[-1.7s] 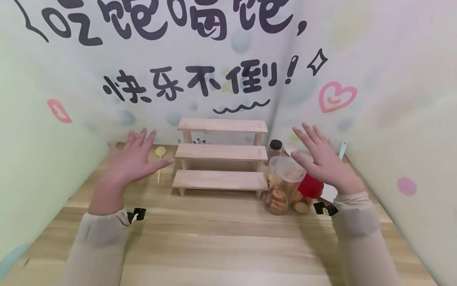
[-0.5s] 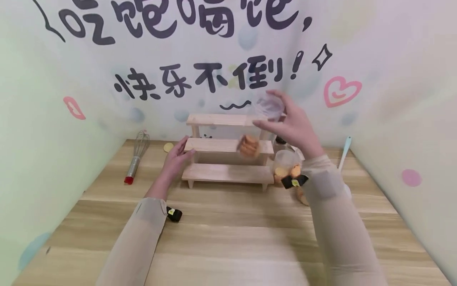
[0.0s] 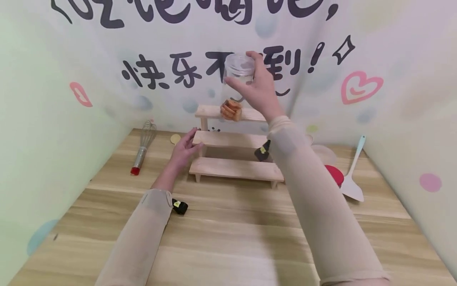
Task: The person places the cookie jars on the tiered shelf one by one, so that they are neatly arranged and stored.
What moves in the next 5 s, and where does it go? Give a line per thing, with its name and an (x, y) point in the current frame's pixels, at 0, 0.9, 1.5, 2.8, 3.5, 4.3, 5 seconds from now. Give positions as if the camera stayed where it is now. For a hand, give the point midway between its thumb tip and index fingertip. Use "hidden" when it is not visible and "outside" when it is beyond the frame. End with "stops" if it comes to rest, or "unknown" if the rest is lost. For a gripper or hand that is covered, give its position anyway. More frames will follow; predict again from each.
tall clear cookie jar: (235, 87) (225, 84) (221, 85) stops
right hand: (234, 66) (222, 105) (224, 106) (250, 126) (321, 160) (324, 183) (324, 186)

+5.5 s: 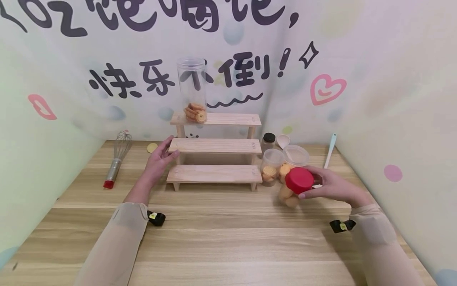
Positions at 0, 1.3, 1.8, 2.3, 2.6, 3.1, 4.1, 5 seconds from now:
red-lidded cookie jar: (295, 188) (266, 132) (243, 108) (237, 104) stops
right hand: (297, 183) (268, 126) (242, 104) (236, 98) (234, 100) (234, 115) (236, 115) (259, 117)

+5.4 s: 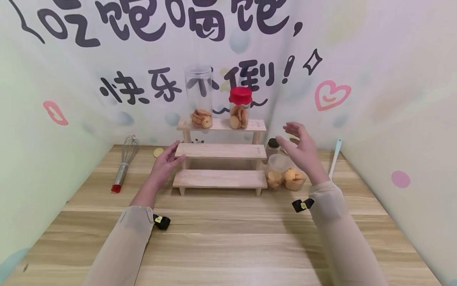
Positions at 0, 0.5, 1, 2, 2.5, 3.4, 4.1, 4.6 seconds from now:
wide clear cookie jar: (296, 175) (296, 175) (298, 173) (299, 172) (301, 169) (305, 147) (292, 143) (268, 140)
right hand: (281, 131) (297, 150) (298, 162) (298, 168) (301, 161) (304, 143) (293, 140) (269, 133)

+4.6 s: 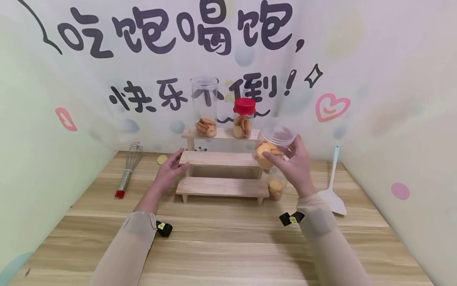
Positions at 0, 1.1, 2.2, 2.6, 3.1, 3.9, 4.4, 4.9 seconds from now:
wide clear cookie jar: (273, 148) (204, 152) (205, 147) stops
right hand: (272, 141) (202, 146) (202, 154) (202, 154) (202, 155) (219, 145) (268, 155) (278, 174)

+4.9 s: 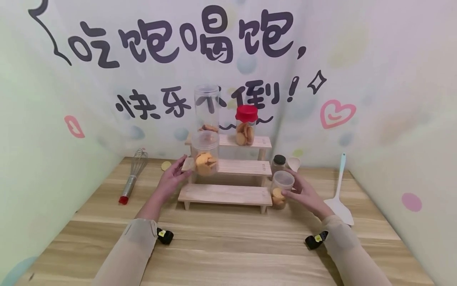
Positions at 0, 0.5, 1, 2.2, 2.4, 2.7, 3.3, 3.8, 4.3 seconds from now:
small clear cookie jar: (281, 189) (281, 189) (282, 189) (291, 177) (292, 175) (292, 172) (274, 154) (249, 157) (247, 157)
right hand: (282, 181) (274, 199) (274, 199) (285, 188) (284, 184) (285, 176) (263, 157) (242, 163) (241, 164)

